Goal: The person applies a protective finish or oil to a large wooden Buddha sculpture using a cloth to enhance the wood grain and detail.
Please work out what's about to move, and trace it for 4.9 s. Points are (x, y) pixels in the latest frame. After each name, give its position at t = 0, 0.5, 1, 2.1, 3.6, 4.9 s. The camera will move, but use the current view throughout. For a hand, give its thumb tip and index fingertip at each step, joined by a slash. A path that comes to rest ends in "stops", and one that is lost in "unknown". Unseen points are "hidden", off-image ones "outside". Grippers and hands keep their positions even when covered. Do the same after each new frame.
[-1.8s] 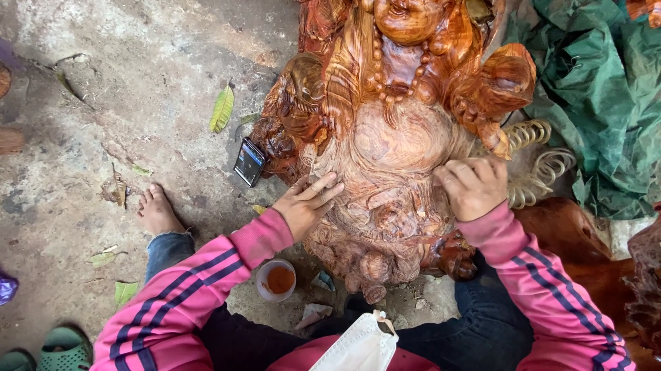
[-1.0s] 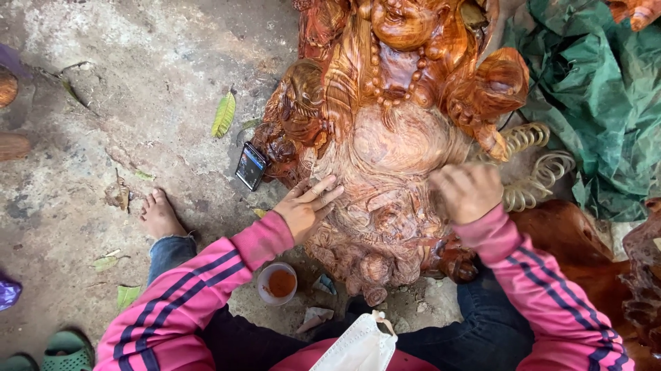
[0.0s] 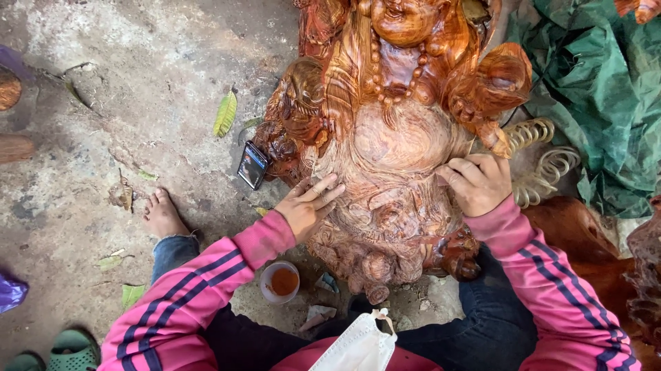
pinkish folded sandpaper: (442, 168) (451, 166) (459, 163) hidden hidden hidden
right hand: (449, 173)/(439, 167) (446, 177)/(434, 170) (448, 165)/(460, 165) (423, 183)/(411, 175) (406, 180)/(401, 175) (396, 170)/(405, 179)

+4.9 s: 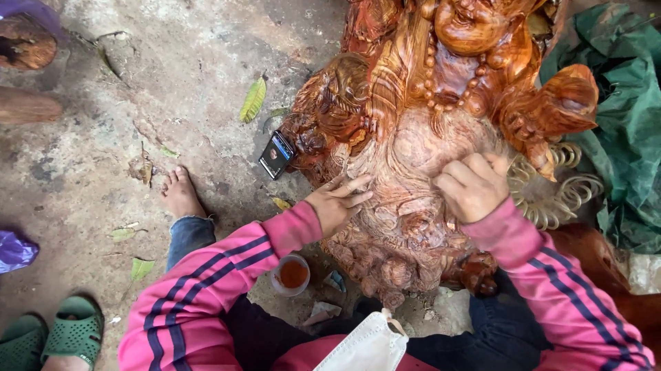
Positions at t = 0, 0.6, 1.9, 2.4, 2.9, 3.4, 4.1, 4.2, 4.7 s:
pinkish folded sandpaper: hidden hidden (489, 256) (459, 327) (469, 271) (475, 257) (488, 245) (482, 244) (457, 241)
small white cloth: (322, 312) (322, 312) (322, 312) (322, 312) hidden hidden (430, 254) (443, 235) hidden
left hand: (348, 219)/(362, 208) (347, 220)/(363, 207) (402, 228)/(431, 201) (329, 289)/(332, 283) (355, 298)/(360, 290) (355, 304)/(349, 307) (437, 253)/(439, 237) (423, 239)/(425, 218) (376, 210)/(375, 147)
right hand: (436, 176)/(444, 187) (406, 160)/(414, 164) (469, 250)/(479, 251) (442, 309)/(451, 309) (469, 255)/(472, 251) (469, 242)/(474, 226) (432, 249)/(432, 234) (451, 226)/(449, 213) (441, 189)/(446, 180)

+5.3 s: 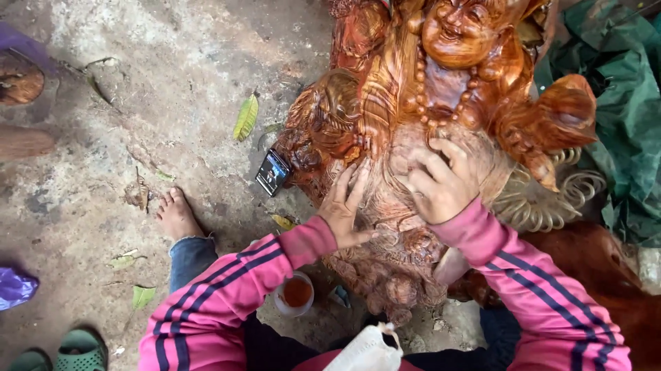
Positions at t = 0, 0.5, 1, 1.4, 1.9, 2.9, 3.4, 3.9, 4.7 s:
small white cloth: hidden (416, 188) hidden hidden hidden (441, 211) (442, 208) (444, 206) (445, 191)
right hand: (400, 174)/(412, 179) (402, 168)/(416, 166) (410, 193)/(423, 191) (400, 191)/(397, 188) (404, 191)/(404, 187) (438, 192)/(461, 196) (426, 184)/(448, 185) (427, 178)/(450, 183) (447, 151)/(461, 171)

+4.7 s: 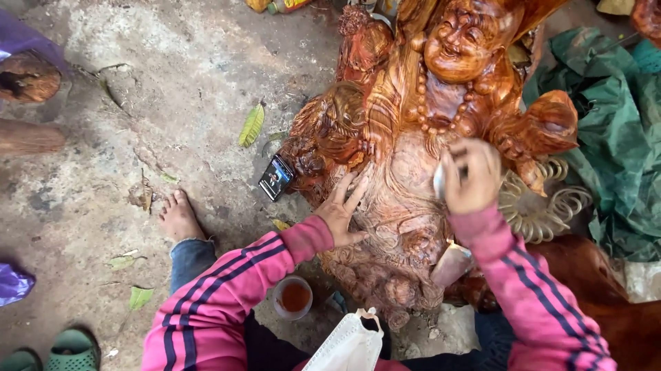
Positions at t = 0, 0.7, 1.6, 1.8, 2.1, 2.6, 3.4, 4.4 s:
small white cloth: (439, 181) (440, 186) (461, 196) (454, 181) (465, 176) (448, 167) (454, 151) (448, 175)
right hand: (440, 151)/(453, 170) (445, 162)/(455, 175) (466, 177)/(480, 182) (460, 152)/(468, 163) (433, 202)/(465, 162) (440, 182)/(436, 163) (455, 162)/(460, 157) (455, 190)/(444, 169)

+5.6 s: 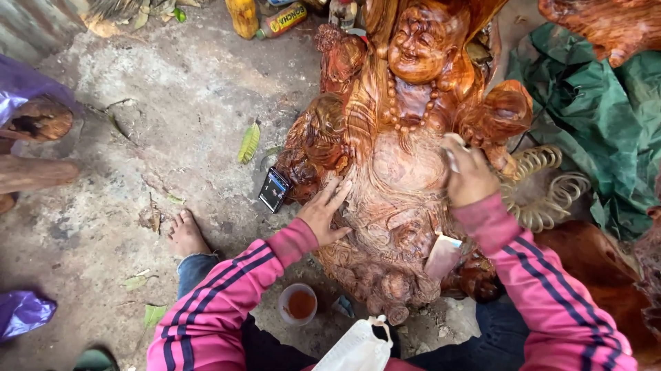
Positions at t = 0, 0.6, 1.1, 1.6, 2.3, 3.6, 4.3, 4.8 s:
small white cloth: (451, 151) (457, 162) (438, 146) (449, 154) (442, 145) (465, 163) (416, 171) (428, 193)
right hand: (452, 160)/(444, 138) (458, 176)/(450, 158) (440, 157)/(433, 138) (448, 168)/(437, 146) (445, 157)/(436, 135) (462, 175)/(454, 154) (432, 168)/(418, 149) (447, 198)/(431, 175)

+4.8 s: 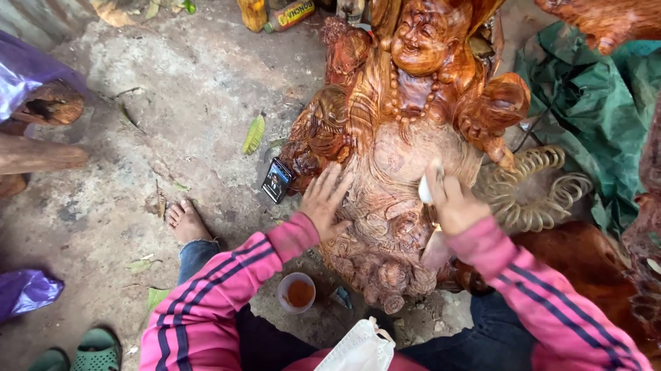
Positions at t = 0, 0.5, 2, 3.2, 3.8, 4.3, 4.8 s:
small white cloth: (427, 185) (479, 184) (377, 176) (394, 190) (369, 178) (381, 185) (387, 188)
left hand: (349, 220)/(353, 171) (408, 180)/(433, 172) (360, 228)/(379, 205) (353, 234)/(375, 206) (349, 234)/(373, 205) (353, 230)/(375, 206) (349, 224)/(375, 206)
right hand: (445, 191)/(430, 168) (475, 199)/(467, 174) (374, 163)/(383, 165) (393, 179)/(401, 186) (367, 165)/(371, 168) (380, 172)/(387, 176) (381, 168)/(395, 171)

